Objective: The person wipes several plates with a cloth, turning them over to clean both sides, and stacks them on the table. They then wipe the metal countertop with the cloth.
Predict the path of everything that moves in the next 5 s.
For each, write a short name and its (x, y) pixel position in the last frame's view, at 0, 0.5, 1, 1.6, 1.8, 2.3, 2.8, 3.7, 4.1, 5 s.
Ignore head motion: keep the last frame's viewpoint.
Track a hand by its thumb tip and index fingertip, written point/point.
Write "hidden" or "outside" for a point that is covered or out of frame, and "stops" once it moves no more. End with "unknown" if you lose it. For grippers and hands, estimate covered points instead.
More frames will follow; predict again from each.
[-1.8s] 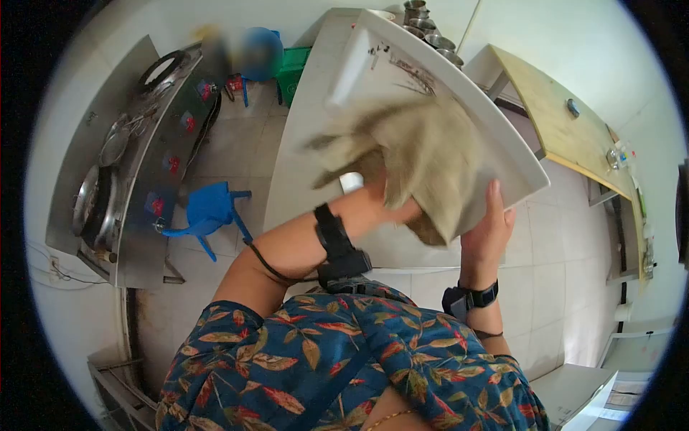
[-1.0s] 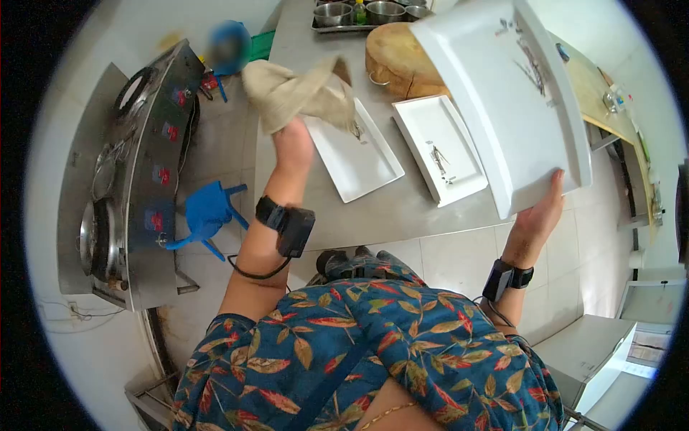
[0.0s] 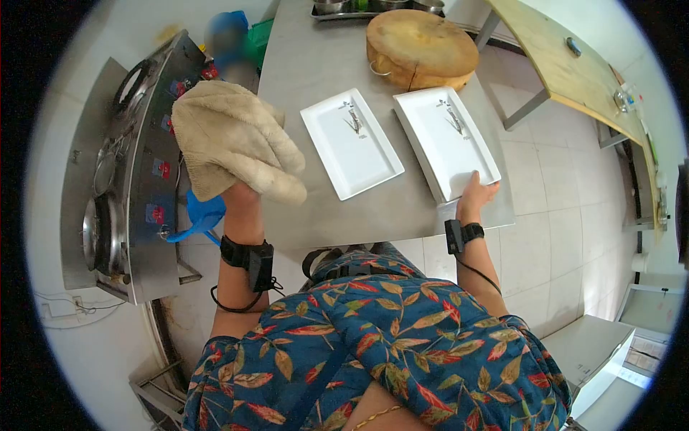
beige cloth: (235, 138) (206, 145) (185, 171) (229, 135) (238, 117) (314, 147) (287, 141) (229, 98) (237, 121) (290, 149)
white rectangular plate with a print: (448, 142) (427, 139) stops
white rectangular plate with a print: (351, 143) (351, 143) (346, 143) (297, 117) (299, 116) (388, 77) (376, 53) (314, 132) (324, 103) (321, 151)
left hand: (229, 135)/(221, 110) (201, 151)/(194, 131) (181, 175)/(176, 157) (240, 134)/(233, 120) (255, 115)/(248, 100) (337, 157)/(325, 130) (300, 139)/(290, 115) (238, 89)/(239, 80) (231, 109)/(235, 100) (335, 179)/(340, 152)
right hand: (476, 175)/(495, 180) (456, 167)/(470, 156) (389, 161)/(396, 153) (383, 166)/(387, 140) (376, 186)/(373, 157) (435, 145)/(436, 130) (433, 123)/(441, 102) (427, 173)/(417, 146) (406, 156)/(409, 137) (401, 165)/(394, 148)

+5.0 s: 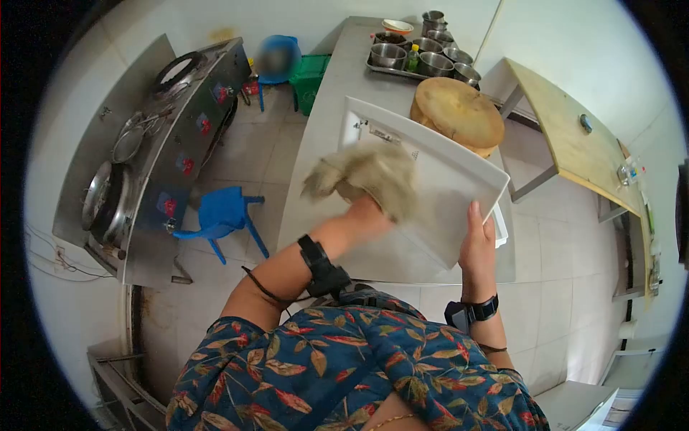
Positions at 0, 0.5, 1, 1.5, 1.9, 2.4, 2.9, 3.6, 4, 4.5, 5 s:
beige cloth: (368, 177) (408, 176) (358, 169) (367, 149) (368, 154) (380, 168) (388, 164) (388, 145) (405, 154) (442, 197) (411, 161)
white rectangular plate with a print: (426, 181) (453, 201) (444, 215) (465, 192) (469, 190) (478, 196) (488, 155) (487, 147) (481, 140) (490, 129) (497, 152)
left hand: (403, 211)/(410, 190) (426, 185)/(439, 162) (367, 166)/(370, 149) (379, 140)/(374, 118) (378, 138)/(375, 120) (389, 150)/(385, 134) (387, 138)/(389, 129) (375, 107)/(392, 96) (399, 113)/(412, 105) (453, 176)/(452, 171) (426, 170)/(440, 153)
right hand: (476, 204)/(465, 193) (442, 211)/(438, 204) (518, 223)/(513, 208) (549, 224)/(545, 213) (542, 226)/(542, 215) (556, 235)/(558, 221) (554, 218)/(555, 205) (545, 231)/(546, 217) (530, 233)/(534, 213) (521, 207)/(526, 189) (523, 183)/(517, 177)

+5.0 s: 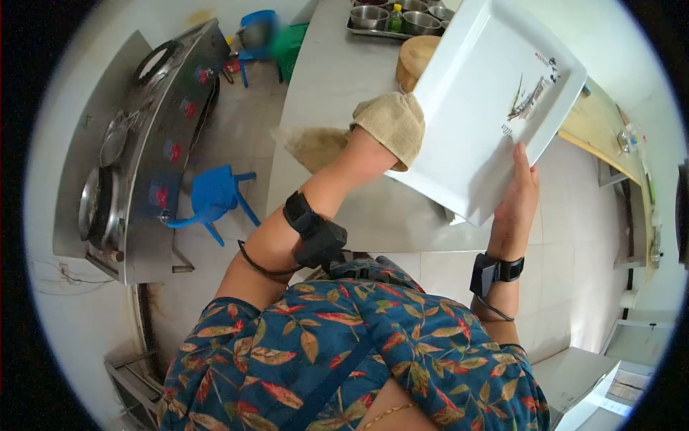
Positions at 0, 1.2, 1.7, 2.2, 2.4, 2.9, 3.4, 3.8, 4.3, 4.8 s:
beige cloth: (388, 125) (384, 98) (410, 124) (418, 133) (402, 131) (371, 111) (376, 117) (394, 119) (356, 117) (315, 144)
white rectangular plate with a print: (488, 111) (516, 108) (513, 101) (495, 110) (479, 113) (464, 113) (471, 121) (497, 140) (507, 170) (474, 176)
left hand: (406, 133)/(421, 114) (410, 84)/(405, 68) (438, 123)/(433, 109) (446, 131)/(443, 120) (420, 115)/(417, 102) (382, 85)/(381, 72) (387, 81)/(389, 79) (386, 87)/(387, 84) (330, 83)/(344, 80) (268, 110)/(282, 105)
right hand: (519, 146)/(512, 139) (521, 154)/(521, 148) (531, 135)/(524, 124) (516, 130)/(507, 118) (535, 145)/(525, 127) (539, 169)/(533, 158) (551, 176)/(546, 163) (572, 194)/(574, 178) (540, 222)/(538, 215) (487, 216)/(490, 214)

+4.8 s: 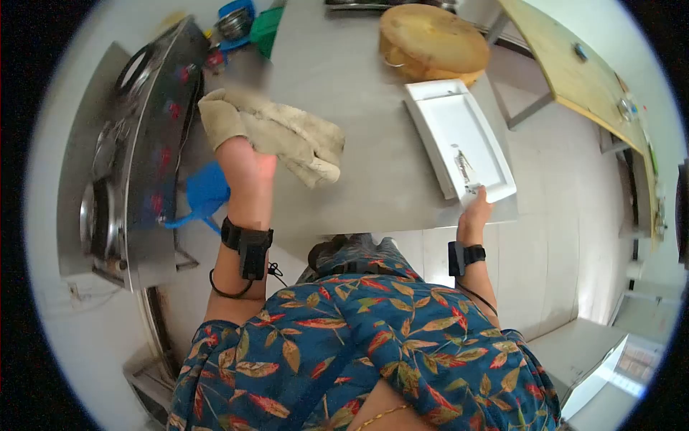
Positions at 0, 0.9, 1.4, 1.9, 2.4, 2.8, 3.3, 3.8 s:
beige cloth: (276, 131) (300, 115) (371, 152) (329, 162) (322, 153) (311, 90) (311, 69) (317, 29)
white rectangular plate with a print: (465, 145) (505, 135) stops
left hand: (218, 107)/(234, 97) (322, 122)/(313, 117) (298, 183)/(304, 180) (222, 186)/(232, 183) (209, 155)/(219, 156) (220, 98)/(230, 102) (257, 53)/(266, 58) (244, 18)/(250, 21)
right hand: (482, 188)/(485, 185) (459, 189)/(478, 175) (394, 172)/(410, 150) (320, 186)/(333, 163) (305, 173)/(326, 153) (294, 110)/(311, 89) (293, 84)/(312, 70) (309, 35)/(325, 31)

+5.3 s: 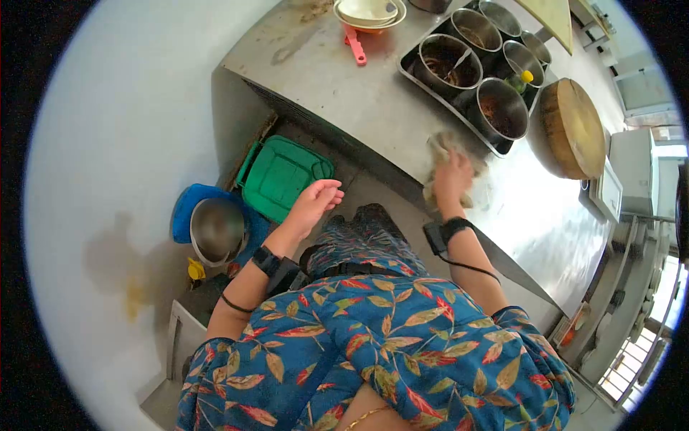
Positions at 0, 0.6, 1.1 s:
beige cloth: (456, 167) (414, 129) (333, 76)
left hand: (333, 187)/(340, 184) (431, 173)/(440, 144) (346, 92)/(351, 77)
right hand: (441, 164)/(451, 149) (452, 177)/(460, 162) (460, 180)/(469, 167)

